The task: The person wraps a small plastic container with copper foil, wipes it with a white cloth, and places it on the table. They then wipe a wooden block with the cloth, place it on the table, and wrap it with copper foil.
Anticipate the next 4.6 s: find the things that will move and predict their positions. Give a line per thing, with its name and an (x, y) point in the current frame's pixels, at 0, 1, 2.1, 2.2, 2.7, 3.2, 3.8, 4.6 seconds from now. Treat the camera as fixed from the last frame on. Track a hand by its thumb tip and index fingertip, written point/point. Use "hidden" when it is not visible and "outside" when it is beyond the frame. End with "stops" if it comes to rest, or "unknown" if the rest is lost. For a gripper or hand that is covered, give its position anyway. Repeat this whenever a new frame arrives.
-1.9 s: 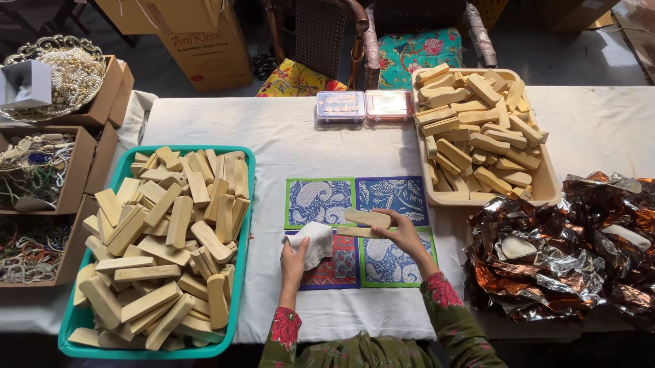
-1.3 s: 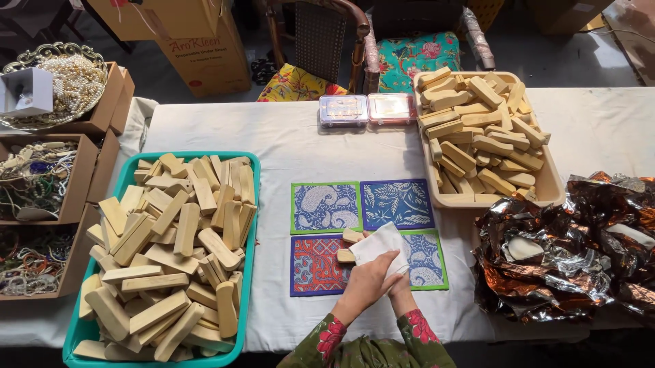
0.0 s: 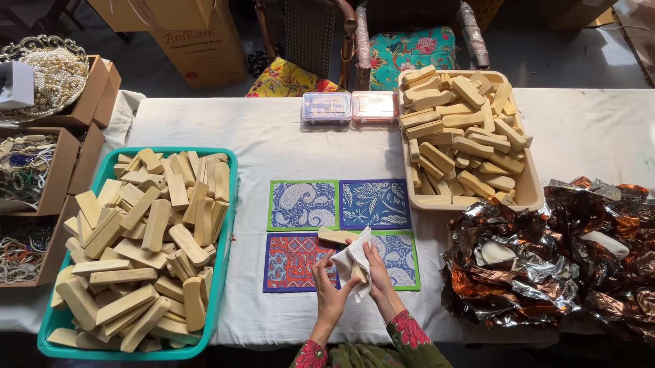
white cloth: (352, 261) (352, 258) (347, 254) (347, 257) (353, 253) (360, 234) (343, 250) (354, 249)
pale wooden block: (358, 272) (354, 264) (344, 246) (344, 246) (335, 248) (355, 251) (337, 239) (335, 254)
left hand: (361, 278)/(334, 251) (358, 276)/(343, 245) (349, 271)/(319, 243) (349, 268)/(316, 241) (342, 254)/(324, 225) (348, 276)/(347, 266) (346, 263)/(318, 236) (333, 253)/(332, 245)
right hand: (367, 243)/(360, 234) (359, 243)/(346, 240) (355, 241)/(344, 235) (354, 243)/(343, 236) (350, 246)/(343, 248) (374, 229)/(359, 227) (352, 242)/(336, 236) (363, 229)/(364, 214)

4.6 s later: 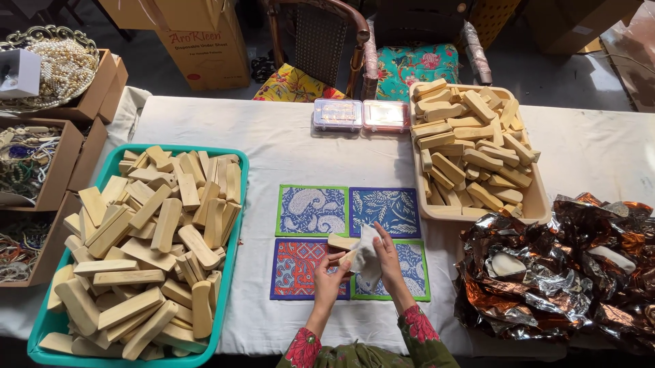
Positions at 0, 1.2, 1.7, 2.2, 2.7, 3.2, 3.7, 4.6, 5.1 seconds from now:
white cloth: (365, 258) (380, 259) (366, 278) (386, 260) (372, 268) (371, 255) (365, 262) (357, 269) (378, 258)
pale wooden block: (346, 262) (377, 274) (371, 248) (323, 249) (319, 241) (366, 275) (344, 248) (341, 240) (372, 265)
left hand: (345, 261)/(343, 253) (370, 276)/(369, 266) (363, 265)/(350, 235) (321, 263)/(313, 248) (317, 255)/(308, 248) (369, 283)/(367, 267) (338, 247)/(331, 230) (351, 259)/(326, 229) (373, 285)/(369, 265)
right hand: (375, 238)/(375, 223) (388, 242)/(378, 239) (375, 251)/(366, 246) (404, 237)/(391, 229) (385, 244)/(365, 233) (381, 240)/(366, 243) (361, 249)/(356, 250) (360, 249)/(350, 250) (386, 244)/(371, 244)

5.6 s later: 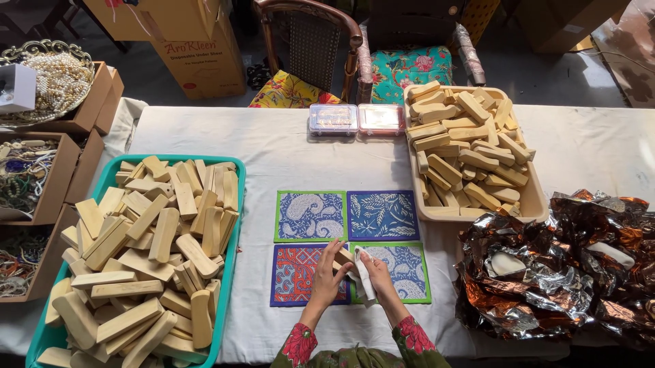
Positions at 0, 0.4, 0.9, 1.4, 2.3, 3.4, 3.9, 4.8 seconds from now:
white cloth: (364, 276) (383, 259) (358, 274) (370, 279) (357, 270) (429, 215) (404, 235) (404, 235)
pale wooden block: (345, 261) (366, 279) (349, 247) (360, 258) (346, 245) (328, 264) (320, 262) (360, 264)
pale wooden block: (339, 256) (339, 256) (339, 256) (339, 256) (339, 256) (339, 256) (346, 265) (367, 272)
left hand: (353, 263)/(343, 241) (363, 279)/(360, 275) (355, 269)/(339, 248) (360, 262)/(348, 245) (360, 277)/(338, 242) (329, 271)/(323, 266) (320, 268)/(320, 265) (358, 275)/(352, 256)
right hand: (363, 253)/(355, 260) (389, 246)/(384, 244) (361, 256)/(353, 250) (377, 254)/(363, 256) (362, 253)/(353, 254) (430, 221)/(437, 212) (347, 285)/(352, 255) (375, 263)/(378, 242)

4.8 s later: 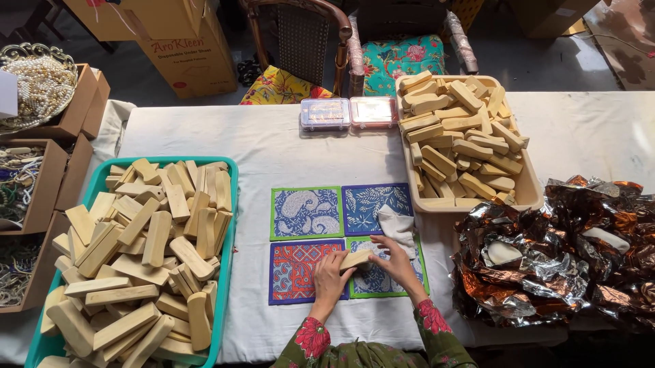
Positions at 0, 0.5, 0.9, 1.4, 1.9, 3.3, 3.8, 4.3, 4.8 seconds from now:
pale wooden block: (355, 259) (347, 253) (347, 256) (347, 255) (347, 254) (349, 242) stops
pale wooden block: (360, 267) (355, 261) (353, 265) hidden hidden (351, 250) stops
left hand: (354, 270)/(347, 250) (331, 268)/(335, 245) (332, 268)/(334, 247) (330, 268)/(331, 246) (328, 266)/(332, 244) (336, 260)/(336, 236) (335, 260)/(333, 233) (332, 260)/(333, 238) (318, 259)/(308, 246)
right hand: (370, 257)/(372, 236) (361, 259)/(355, 241) (376, 241)/(379, 226) (361, 265)/(357, 242) (357, 267)/(359, 244) (365, 256)/(357, 235) (361, 261)/(359, 236) (364, 260)/(360, 237) (497, 241)/(501, 235)

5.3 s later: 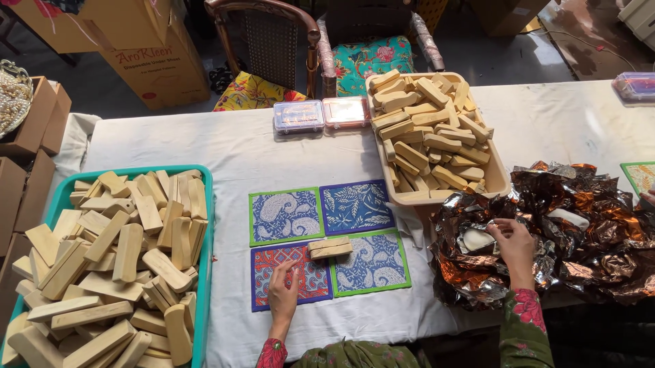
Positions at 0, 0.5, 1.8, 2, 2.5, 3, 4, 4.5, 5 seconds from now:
copper and silver foil sheet: (493, 247) (493, 247) (493, 247) (493, 247) (493, 247) (493, 247) (484, 232) (490, 231) (483, 214)
rounded white stone: (477, 239) (477, 239) (477, 239) (477, 239) (477, 239) (474, 238) (493, 231) (466, 235) (475, 239)
left hand: (296, 270)/(294, 261) (294, 276)/(293, 267) (449, 263)/(447, 260) (451, 261)/(449, 258) (480, 240)/(472, 219) (462, 231)/(452, 234) (452, 232)/(441, 237) (457, 235)/(448, 239) (462, 232)/(455, 235)
right hand: (491, 227)/(498, 221) (455, 232)/(462, 231) (496, 234)/(498, 216) (487, 226)/(489, 220) (508, 220)/(510, 214) (467, 247)/(475, 227) (491, 238)/(499, 221) (460, 245)/(464, 226) (471, 247)/(475, 228)

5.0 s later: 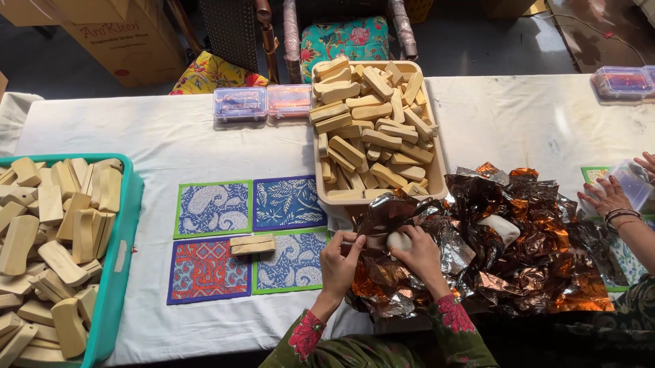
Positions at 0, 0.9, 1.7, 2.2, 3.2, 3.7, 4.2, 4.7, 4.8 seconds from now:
pale wooden block: (252, 240) (252, 240) (242, 240) (236, 240) (217, 251) (238, 230) (246, 243) (242, 243) (240, 243)
pale wooden block: (253, 248) (253, 248) (253, 248) (235, 248) (211, 261) (234, 239) (245, 254) (241, 252) (239, 252)
copper and silver foil sheet: (390, 219) (324, 212) (207, 233) (173, 180) (242, 231) (237, 221) stops
left hand: (361, 237)/(357, 240) (280, 244)/(276, 249) (159, 226)/(148, 219) (187, 223)/(165, 209) (279, 289)/(275, 262) (250, 283)/(251, 265) (220, 264)/(213, 246) (235, 259)/(224, 233) (233, 259)/(221, 234)
right hand: (394, 250)/(401, 230) (399, 249)/(413, 229) (290, 273)/(290, 262) (252, 261)/(248, 230) (224, 273)/(229, 249) (250, 247)/(251, 226) (261, 258)/(256, 236) stops

